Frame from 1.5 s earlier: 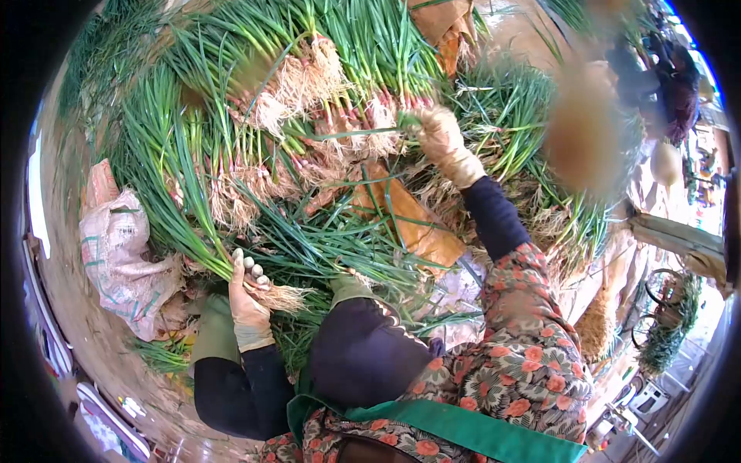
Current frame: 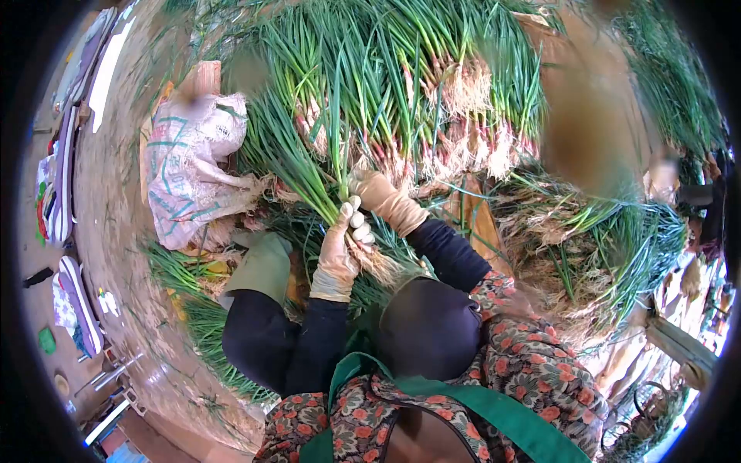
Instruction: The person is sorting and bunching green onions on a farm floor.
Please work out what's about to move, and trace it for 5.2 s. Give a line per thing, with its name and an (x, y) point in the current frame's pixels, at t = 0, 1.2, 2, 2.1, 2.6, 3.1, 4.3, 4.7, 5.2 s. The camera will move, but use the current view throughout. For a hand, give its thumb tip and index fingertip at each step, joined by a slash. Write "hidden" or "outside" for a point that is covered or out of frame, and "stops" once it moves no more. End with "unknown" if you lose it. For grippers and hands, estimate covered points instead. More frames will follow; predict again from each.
bunch of green onions: (315, 192) (321, 185) (308, 191) (311, 190) (307, 198) (287, 196) (301, 191) (300, 196) (308, 201)
left hand: (346, 205)/(356, 204) (362, 208)/(358, 205) (345, 199)/(347, 200) (350, 202)/(349, 198) (337, 210)/(337, 204) (307, 209)/(313, 192) (331, 197)/(334, 185) (345, 208)/(346, 203) (338, 215)/(339, 206)
right hand: (344, 182)/(345, 183) (396, 181)/(397, 177) (374, 175)/(377, 164) (360, 218)/(360, 200) (354, 201)/(353, 195) (375, 162)/(381, 160) (380, 163)/(391, 160) (413, 165)/(412, 158) (395, 184)/(391, 180)

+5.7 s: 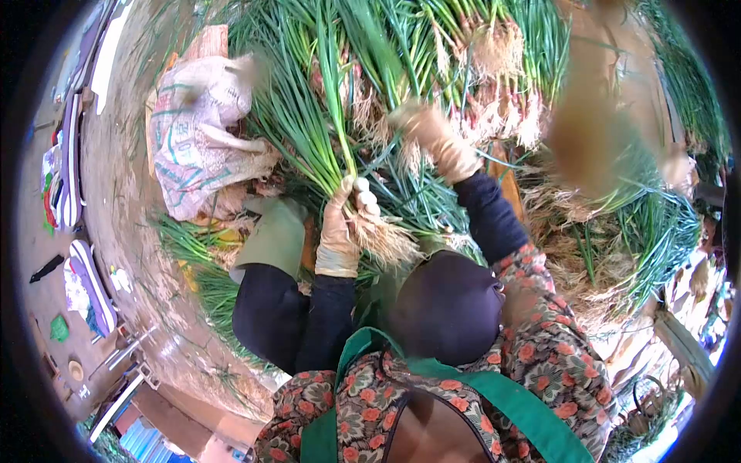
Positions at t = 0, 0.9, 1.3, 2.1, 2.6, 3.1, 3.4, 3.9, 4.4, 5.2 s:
bunch of green onions: (321, 166) (333, 165) (335, 155) (340, 154) (336, 155) (320, 158) (326, 158) (332, 159) (342, 155) (345, 155)
left hand: (344, 178)/(356, 189) (356, 183)/(358, 170) (370, 166)/(376, 157) (385, 169)/(387, 168) (372, 179)/(377, 183) (353, 170)/(360, 160) (360, 168)/(368, 167) (364, 166)/(371, 162) (378, 170)/(382, 167) (374, 168)/(384, 157)
right hand: (397, 127)/(396, 117) (382, 162)/(383, 149) (441, 123)/(447, 124) (407, 181)/(397, 170) (395, 183)/(388, 185) (426, 214)/(428, 205) (396, 121)/(410, 120) (607, 197)/(616, 192) (410, 170)/(407, 155) (424, 123)/(429, 119)

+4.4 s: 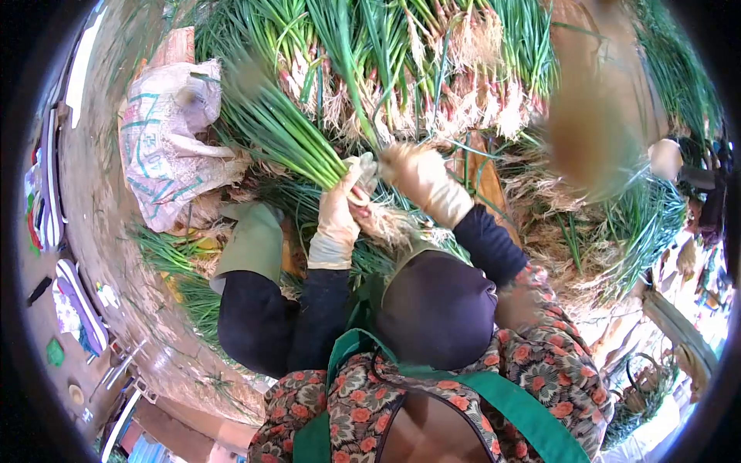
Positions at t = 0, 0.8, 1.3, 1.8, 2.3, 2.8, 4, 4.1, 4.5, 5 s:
bunch of green onions: (313, 157) (315, 158) (291, 167) (295, 160) (304, 150) stops
left hand: (351, 171)/(356, 167) (347, 171)/(357, 157) (322, 175)/(331, 183) (323, 170)/(331, 171) (364, 169)/(373, 176) (367, 176)/(372, 184) (354, 165)/(354, 162) (350, 165)/(355, 165) (364, 171)/(364, 172) (358, 168)/(357, 172)
right hand: (385, 169)/(382, 153) (398, 118)/(404, 112) (374, 114)/(384, 111) (422, 135)/(411, 131) (586, 201)/(607, 188) (391, 128)/(400, 127) (373, 133)/(358, 147) (356, 128)/(341, 147) (359, 154)/(363, 148) (354, 152)/(354, 152)

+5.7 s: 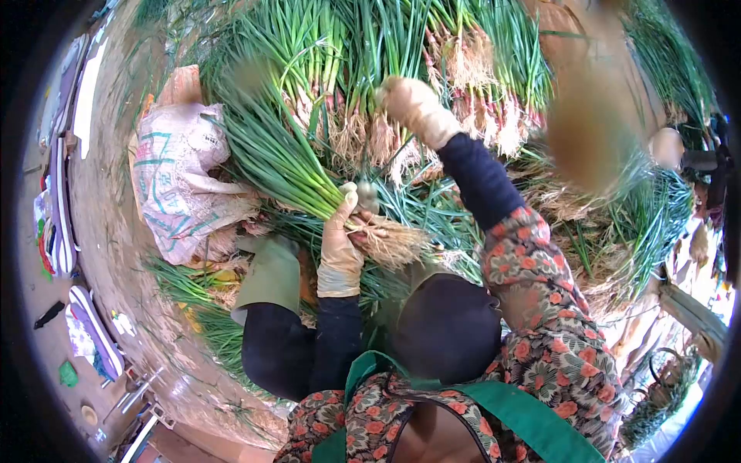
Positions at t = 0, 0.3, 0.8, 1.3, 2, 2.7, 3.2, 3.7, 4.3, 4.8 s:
bunch of green onions: (307, 185) (316, 185) (306, 182) (315, 182) (320, 181) (321, 188) (322, 185) (317, 185) (313, 181) (321, 169)
left hand: (349, 195)/(354, 189) (362, 202)/(365, 210) (342, 196)/(346, 184) (361, 197)/(364, 189) (361, 193)/(367, 190) (355, 202)/(368, 199) (356, 199)/(367, 191) (349, 202)/(358, 188) (348, 195)/(356, 188) (363, 194)/(374, 186)
right hand: (375, 97)/(388, 97) (371, 182)/(376, 178) (393, 149)/(406, 148) (387, 123)/(395, 124) (388, 114)/(398, 118) (362, 178)/(369, 190) (396, 147)/(403, 150) (385, 169)/(392, 165) (424, 127)/(423, 125) (381, 181)/(387, 171)

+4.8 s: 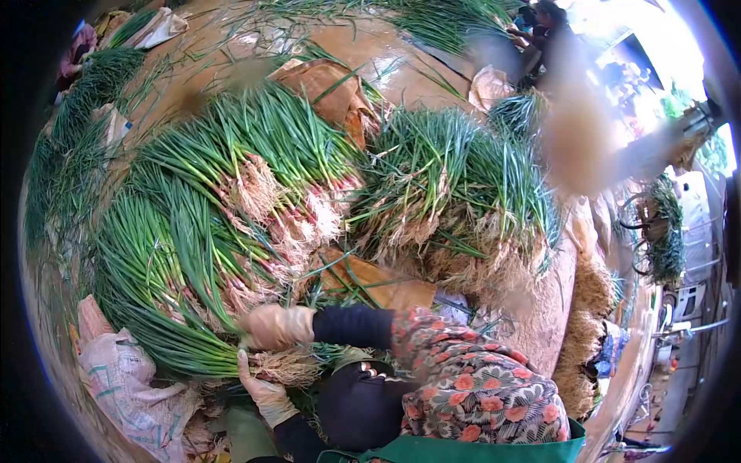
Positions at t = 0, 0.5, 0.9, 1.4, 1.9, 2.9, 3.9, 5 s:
bunch of green onions: (203, 353) (191, 364) (200, 365) (211, 355) (219, 354) (222, 362) (217, 362) (156, 387)
bunch of green onions: (220, 164) (220, 164) (220, 164) (220, 164) (220, 164) (220, 164) (220, 164) (211, 187)
left hand: (239, 354)/(245, 342) (230, 363)/(234, 355) (228, 361)/(232, 349) (241, 351)/(247, 342) (261, 349)/(266, 351) (253, 359)/(260, 358) (249, 357)/(260, 361) (181, 396)/(175, 369)
right hand: (246, 336)/(248, 324) (493, 220)/(497, 204) (256, 269)/(258, 265) (228, 297)/(231, 299) (254, 308)/(254, 301) (264, 315)/(272, 304) (242, 322)/(243, 315) (239, 202)/(241, 183)

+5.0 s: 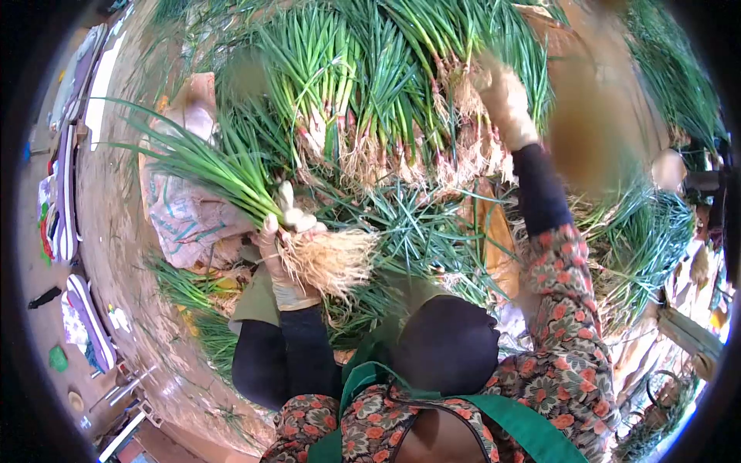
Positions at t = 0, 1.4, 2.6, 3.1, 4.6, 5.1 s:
bunch of green onions: (245, 191) (270, 233) (280, 234) (289, 232) (300, 232) (294, 231)
bunch of green onions: (449, 52) (352, 113) (354, 116) (349, 113) (373, 114) (373, 114)
left hand: (272, 218)/(286, 186) (298, 248)/(313, 238) (310, 246)/(323, 235) (320, 245)/(333, 237) (335, 247)/(348, 242) (316, 244)/(332, 232)
right hand: (466, 86)/(477, 72) (366, 156)/(376, 150) (370, 158)/(373, 150) (341, 148)/(353, 134) (336, 211)/(344, 212) (379, 148)/(396, 137)

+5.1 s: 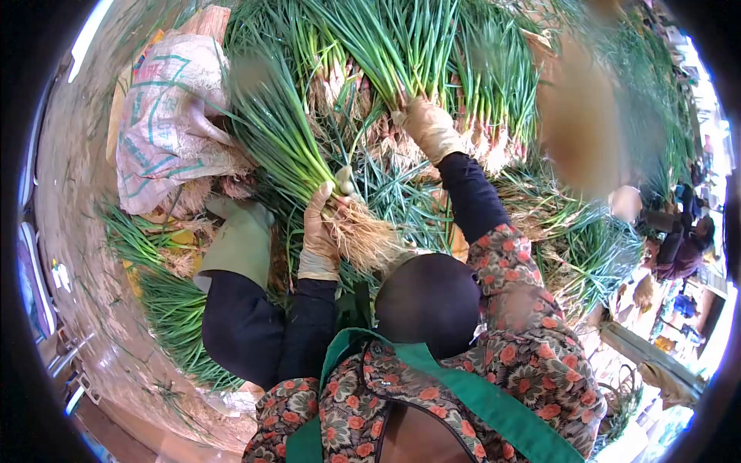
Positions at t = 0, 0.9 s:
left hand: (323, 185)/(339, 178) (340, 188)/(350, 188)
right hand: (397, 111)/(411, 107) (347, 159)/(348, 167)

